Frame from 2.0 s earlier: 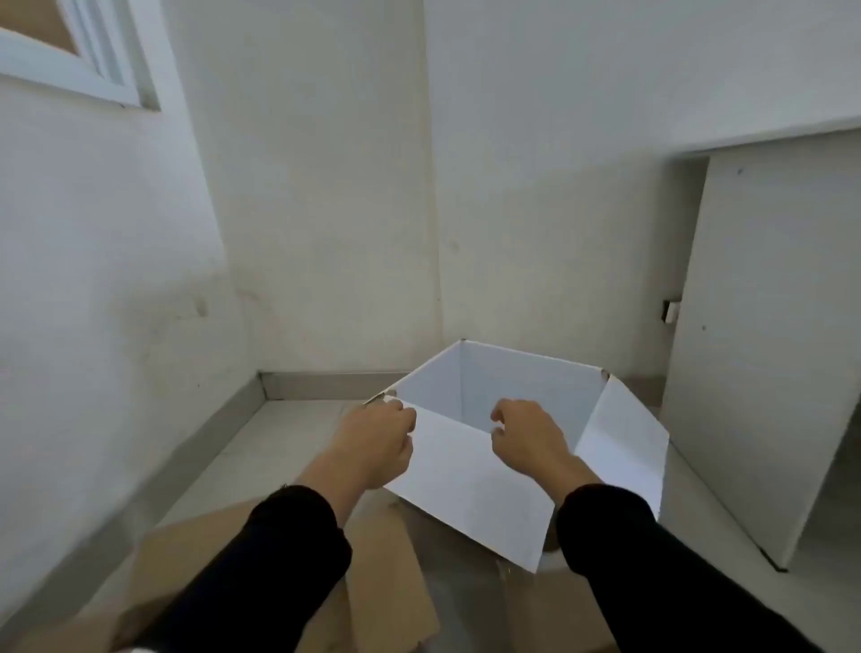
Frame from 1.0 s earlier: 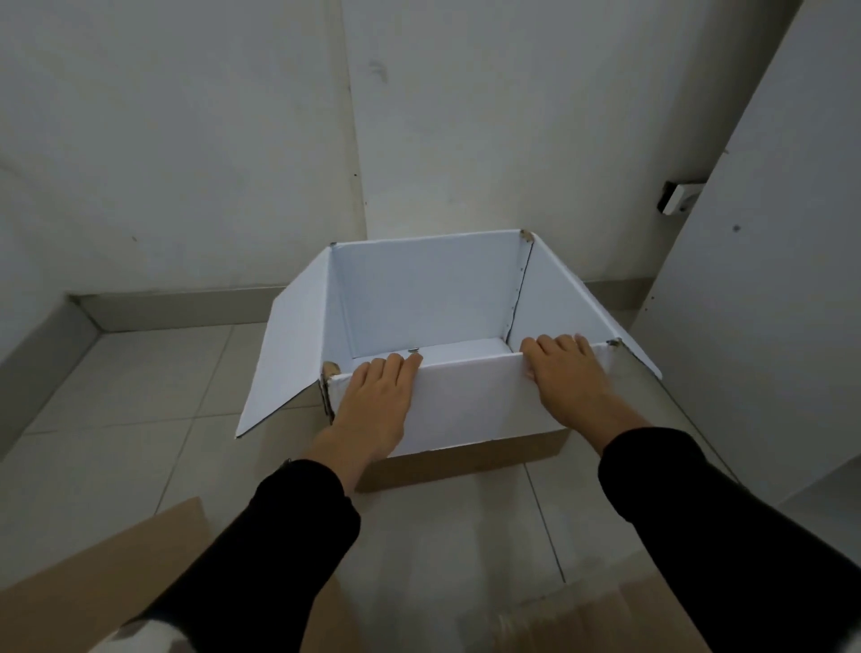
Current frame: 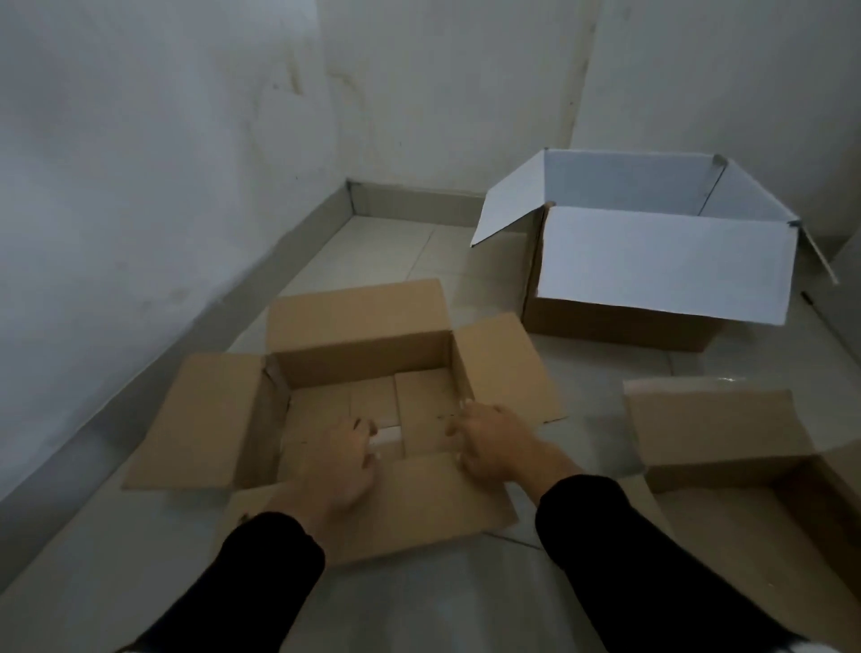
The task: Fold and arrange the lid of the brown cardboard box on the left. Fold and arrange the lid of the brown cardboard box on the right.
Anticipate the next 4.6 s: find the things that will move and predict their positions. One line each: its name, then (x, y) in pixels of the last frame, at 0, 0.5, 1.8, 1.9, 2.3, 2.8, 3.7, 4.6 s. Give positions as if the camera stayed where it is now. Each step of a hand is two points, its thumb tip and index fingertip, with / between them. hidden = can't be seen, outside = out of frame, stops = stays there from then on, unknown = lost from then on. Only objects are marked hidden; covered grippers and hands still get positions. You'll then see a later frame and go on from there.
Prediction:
medium brown cardboard box: (361, 411) (390, 379) (389, 366) (389, 366) (389, 366) (389, 366) (418, 394) (387, 317)
small brown taped cardboard box: (747, 512) (747, 512) (748, 517) (736, 501) (709, 476) stops
left hand: (376, 445)/(378, 425) (367, 421)/(373, 403) (641, 512)/(602, 462) (647, 510)/(597, 456) (629, 489)/(589, 440) (441, 467)/(441, 456) (299, 423)/(271, 424) (244, 308)/(246, 314)
right hand: (457, 446)/(449, 425) (438, 429)/(451, 424) (625, 434)/(635, 437) (624, 425)/(629, 426) (637, 436)/(617, 422) (523, 435)/(525, 460) (522, 426)/(524, 420) (507, 303)/(504, 315)

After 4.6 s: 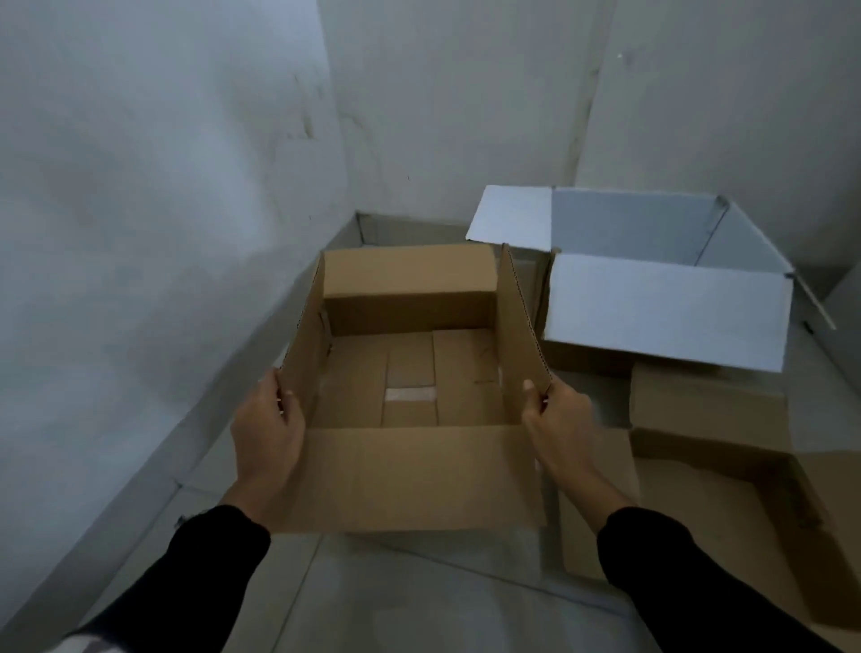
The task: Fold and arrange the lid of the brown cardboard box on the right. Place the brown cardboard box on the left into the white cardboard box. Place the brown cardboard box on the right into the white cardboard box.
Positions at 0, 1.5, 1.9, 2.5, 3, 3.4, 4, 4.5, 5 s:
medium brown cardboard box: (410, 377) (669, 208) (666, 239) (654, 245) stops
small brown taped cardboard box: (720, 512) (720, 512) (720, 512) (720, 512) (720, 512) (720, 512) (600, 490) (547, 475) (491, 472)
left hand: (285, 389)/(287, 393) (591, 176)/(591, 136) (588, 192)/(581, 199) (572, 245)/(574, 246) (596, 262)/(597, 256) (580, 415)/(577, 404) (499, 451)/(482, 431) (463, 430)/(455, 411) (402, 435)/(401, 422)
right hand: (528, 378)/(525, 386) (804, 214)/(794, 209) (811, 203)/(801, 217) (755, 261)/(750, 260) (750, 281)/(742, 270) (684, 438)/(671, 430) (634, 487)/(625, 457) (684, 468)/(705, 435) (595, 437)/(582, 428)

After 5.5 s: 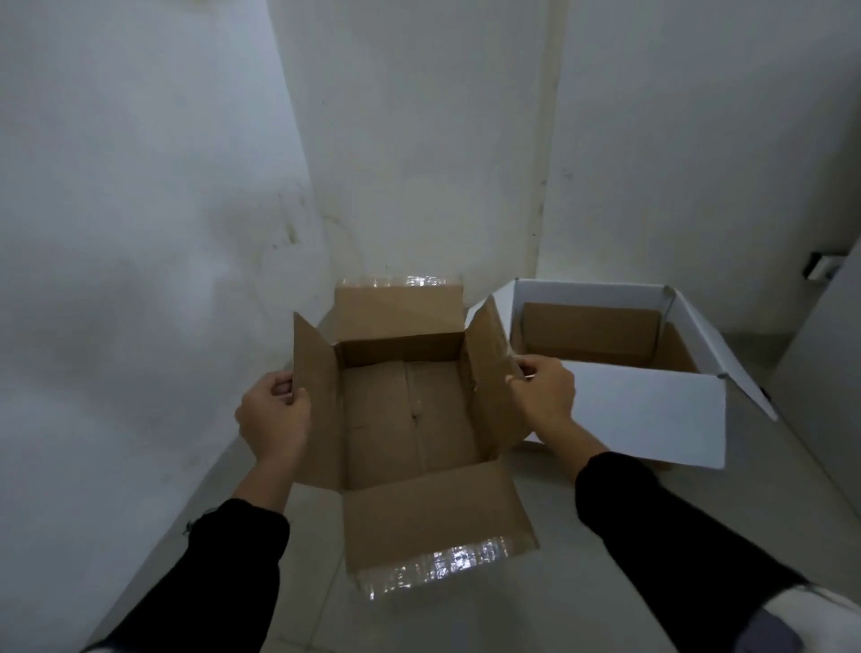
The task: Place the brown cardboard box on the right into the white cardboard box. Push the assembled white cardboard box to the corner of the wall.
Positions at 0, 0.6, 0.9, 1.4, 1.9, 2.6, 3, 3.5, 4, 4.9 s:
large white cardboard box: (619, 374) (619, 374) (619, 374) (619, 374) (619, 374) (619, 374) (619, 374) (619, 374) (643, 392) (710, 360)
small brown taped cardboard box: (408, 417) (560, 264) (604, 281) (602, 316) (601, 341) (589, 357) (590, 357) (623, 358) stops
left hand: (299, 388)/(297, 374) (471, 232)/(467, 224) (529, 248)/(528, 240) (536, 299)/(539, 293) (535, 338)/(535, 334) (536, 330)/(533, 326) (531, 332)/(522, 324) (550, 350)/(541, 356) (584, 385)/(571, 381) (668, 350)/(641, 330)
right hand: (514, 374)/(510, 363) (637, 240)/(628, 244) (675, 256)/(668, 263) (674, 305)/(668, 314) (663, 346)/(658, 354) (652, 334)/(650, 339) (643, 338)/(647, 333) (654, 357)/(661, 374) (719, 417)/(732, 411) (811, 359)/(850, 345)

